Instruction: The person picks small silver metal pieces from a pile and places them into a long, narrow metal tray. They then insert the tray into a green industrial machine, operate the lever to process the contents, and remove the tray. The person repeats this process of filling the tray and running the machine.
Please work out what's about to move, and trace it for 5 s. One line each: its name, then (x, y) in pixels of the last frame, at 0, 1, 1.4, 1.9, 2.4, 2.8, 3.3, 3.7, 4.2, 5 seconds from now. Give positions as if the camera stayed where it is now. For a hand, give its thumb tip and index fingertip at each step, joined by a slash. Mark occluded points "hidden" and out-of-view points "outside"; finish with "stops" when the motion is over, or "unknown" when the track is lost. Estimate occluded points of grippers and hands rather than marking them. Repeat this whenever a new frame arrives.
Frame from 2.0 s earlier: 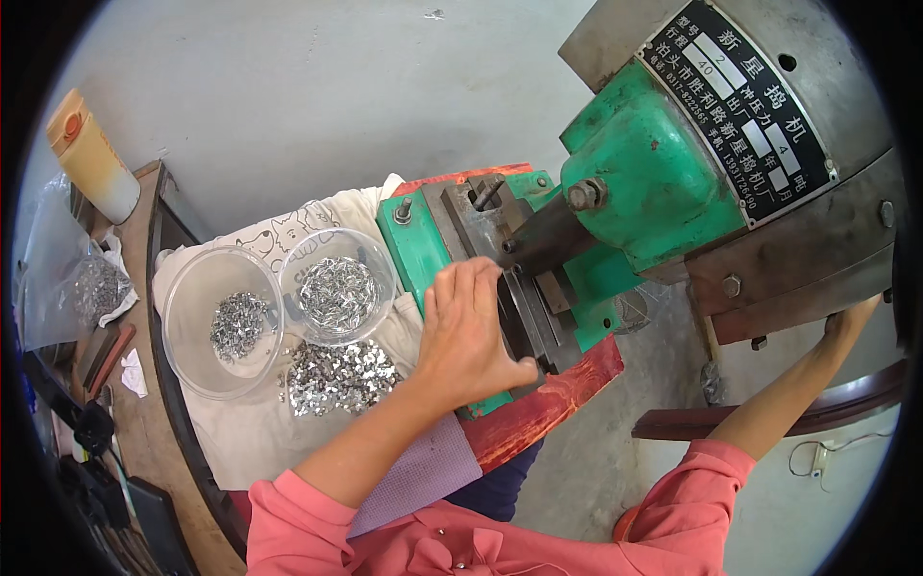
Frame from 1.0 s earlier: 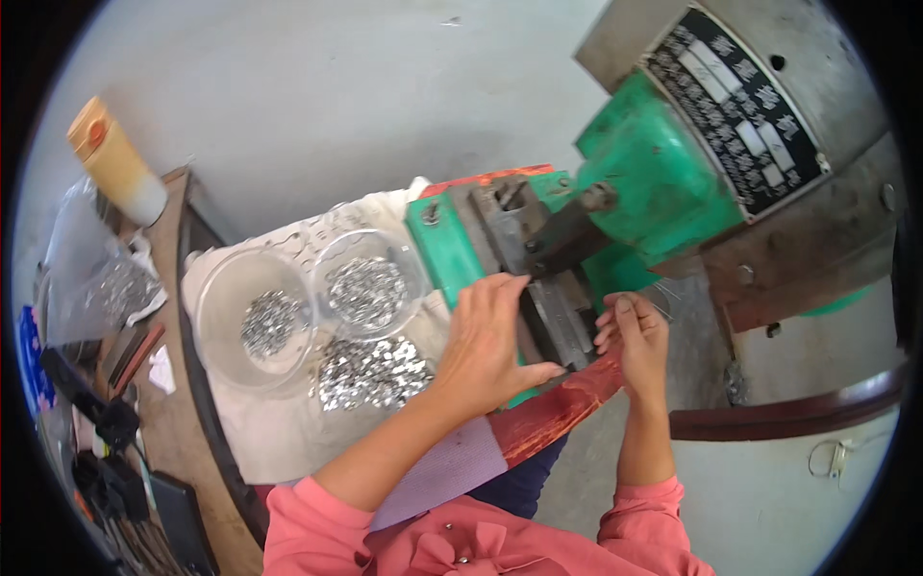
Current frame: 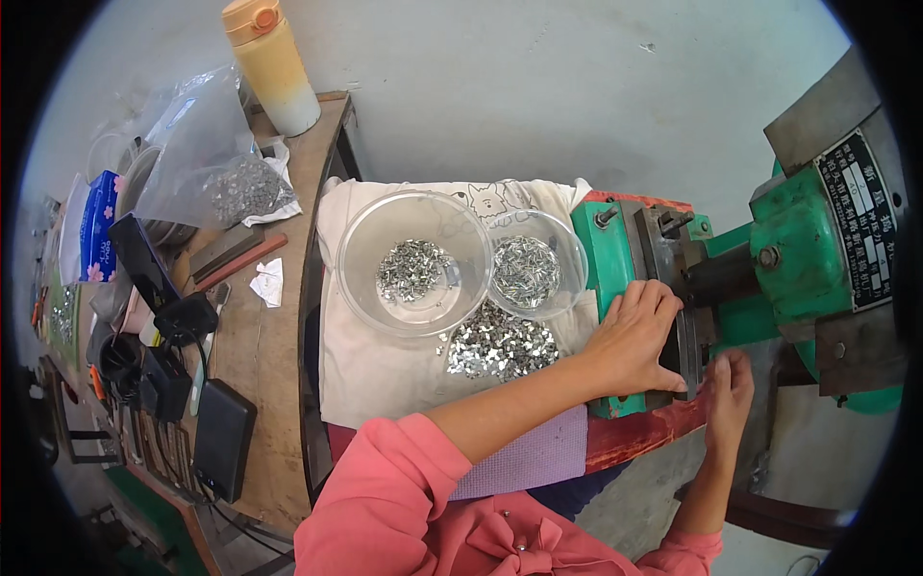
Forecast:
long narrow slotted metal tray: (674, 343) (674, 455) (615, 384) (485, 218) (500, 364) (498, 452) (486, 445) stops
flat dark metal cover bar: (679, 343) (680, 458) (624, 398) (498, 248) (571, 409) (594, 427) (582, 422) stops
left hand: (673, 387)/(674, 305) (688, 426)/(674, 414) (607, 372)/(598, 365) (461, 235)/(463, 206) (456, 380)/(471, 361) (483, 442)/(482, 453) (451, 455)/(441, 436) stops
right hand: (711, 363)/(713, 361) (666, 487)/(669, 477) (618, 405)/(627, 384) (531, 244)/(526, 229) (601, 401)/(597, 383) (617, 432)/(621, 429) (646, 433)/(655, 421) (669, 440)/(670, 432) (673, 411)/(664, 404) (627, 465)/(625, 469)

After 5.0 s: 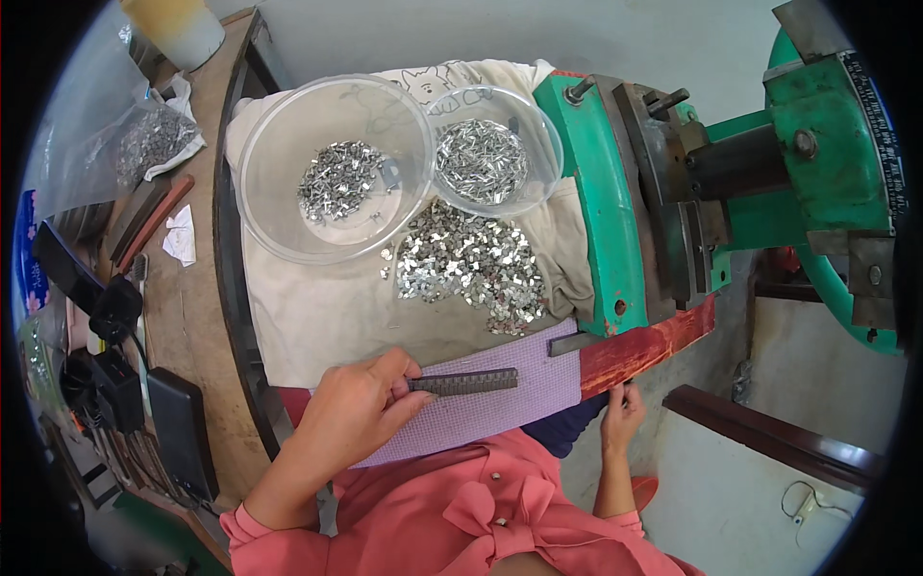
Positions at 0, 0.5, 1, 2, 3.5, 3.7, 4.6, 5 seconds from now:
left hand: (426, 401)/(408, 378) (386, 340)/(383, 327) (383, 339)/(380, 335) (510, 197)/(516, 183) (386, 342)/(390, 317) (384, 337)/(382, 318) (380, 330)/(377, 318) (382, 330)/(378, 320)
right hand: (621, 381)/(618, 385) (634, 371)/(639, 368) (640, 358)/(649, 346) (645, 347)/(658, 331) (647, 353)/(654, 341) (637, 411)/(635, 402) (441, 317)/(430, 309) (450, 363)/(449, 353)

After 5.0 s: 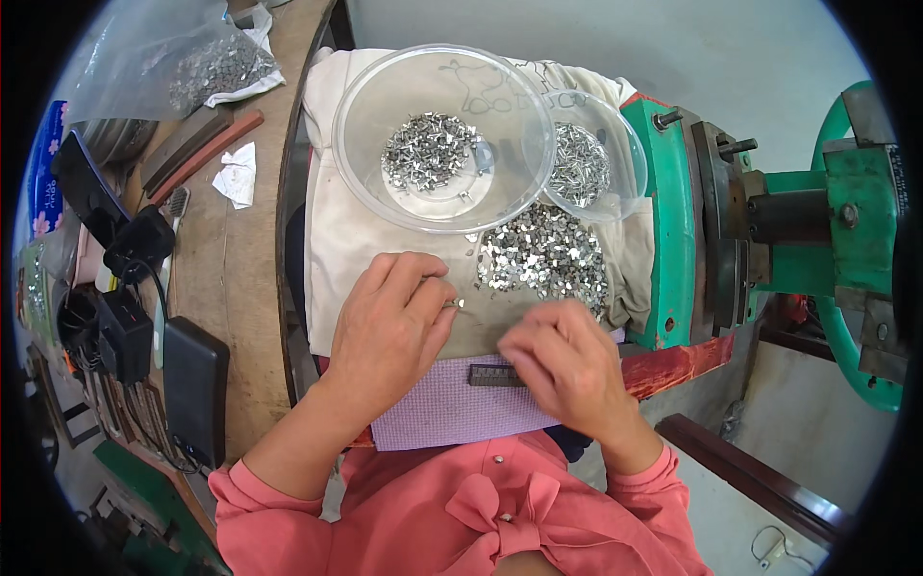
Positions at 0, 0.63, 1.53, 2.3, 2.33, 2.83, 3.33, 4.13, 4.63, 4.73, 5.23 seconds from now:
left hand: (442, 311)/(443, 301) (428, 310)/(433, 295) (431, 307)/(439, 296) (434, 311)/(436, 299) (434, 311)/(439, 299) (433, 311)/(432, 300) (428, 314)/(438, 301) (426, 325)/(441, 311) (423, 327)/(422, 308) (418, 330)/(417, 309) (421, 321)/(421, 306)
right hand: (508, 354)/(512, 344) (479, 318)/(479, 301) (521, 356)/(525, 343) (508, 315)/(511, 306) (509, 316)/(514, 308) (534, 378)/(541, 369) (533, 360)/(534, 355) (531, 311)/(532, 302) (497, 303)/(498, 294) stops

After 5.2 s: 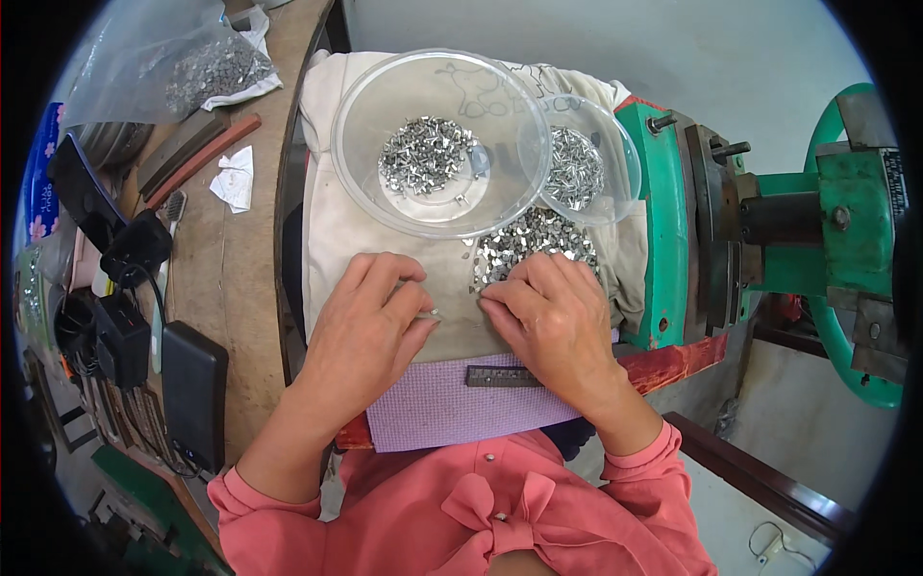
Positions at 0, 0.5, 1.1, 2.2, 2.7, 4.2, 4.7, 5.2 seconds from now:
long narrow slotted metal tray: (509, 377) (509, 377) (519, 376) (502, 376) (481, 376) (513, 377) stops
left hand: (418, 324)/(419, 309) (430, 324)/(429, 313) (471, 385)/(472, 374) (471, 397)/(475, 371) (458, 400)/(458, 377) (482, 399)/(485, 373) (483, 397)/(483, 371) (467, 394)/(469, 369)
right hand: (492, 306)/(497, 299) (517, 386)/(519, 375) (497, 309)/(502, 300) (518, 388)/(521, 379) (488, 396)/(487, 382) (522, 338)/(526, 333) (515, 387)/(518, 377) (496, 306)/(498, 295)

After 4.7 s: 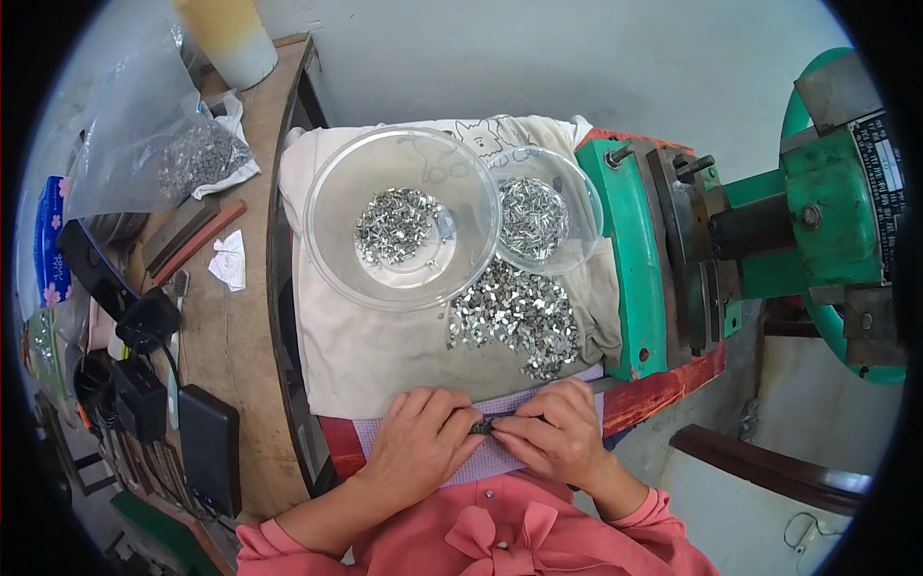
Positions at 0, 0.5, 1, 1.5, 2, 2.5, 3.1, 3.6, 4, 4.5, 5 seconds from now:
right hand: (506, 429)/(505, 420) (478, 357)/(477, 347) (484, 364)/(493, 356) (507, 421)/(518, 413) (498, 377)/(498, 366) (460, 352)/(468, 344) (509, 415)/(512, 405) (518, 418)/(522, 407) (503, 429)/(506, 420) (501, 414)/(505, 406) (503, 425)/(505, 421)

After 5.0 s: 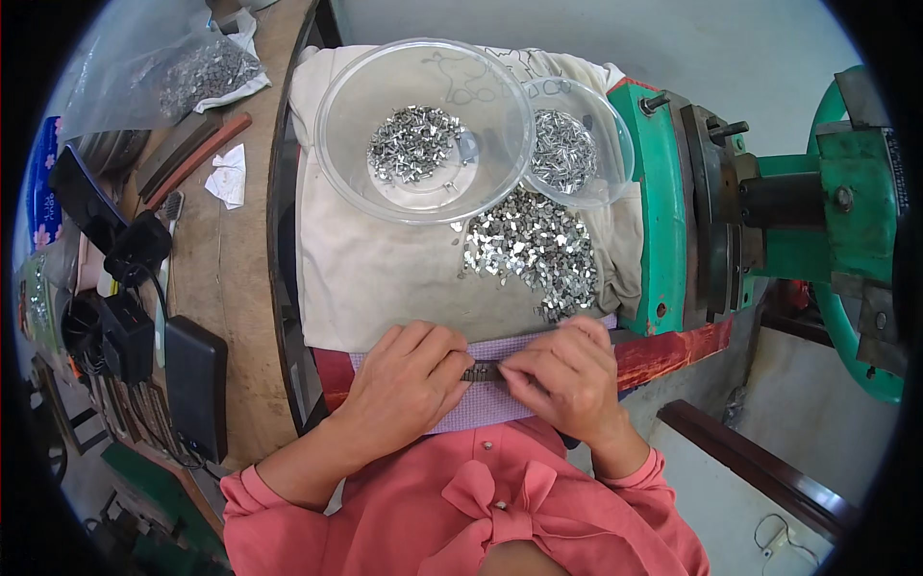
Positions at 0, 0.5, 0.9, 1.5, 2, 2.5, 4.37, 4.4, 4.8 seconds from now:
long narrow slotted metal tray: (482, 372) (482, 358) (488, 358) (493, 357) stops
left hand: (460, 386)/(464, 363) (454, 377)/(458, 355) (464, 380)/(467, 356) (473, 368)/(472, 358) (472, 369)/(472, 359) (482, 370)/(485, 359) (485, 371)/(489, 356) (485, 373)/(489, 356) (489, 377)/(494, 349)
right hand: (509, 370)/(512, 365) (508, 292)/(512, 284) (492, 297)/(495, 289) (508, 354)/(517, 347) (510, 292)/(514, 281) (517, 319)/(529, 309) (510, 307)/(510, 298) (510, 306)/(512, 298) (520, 364)/(527, 356)

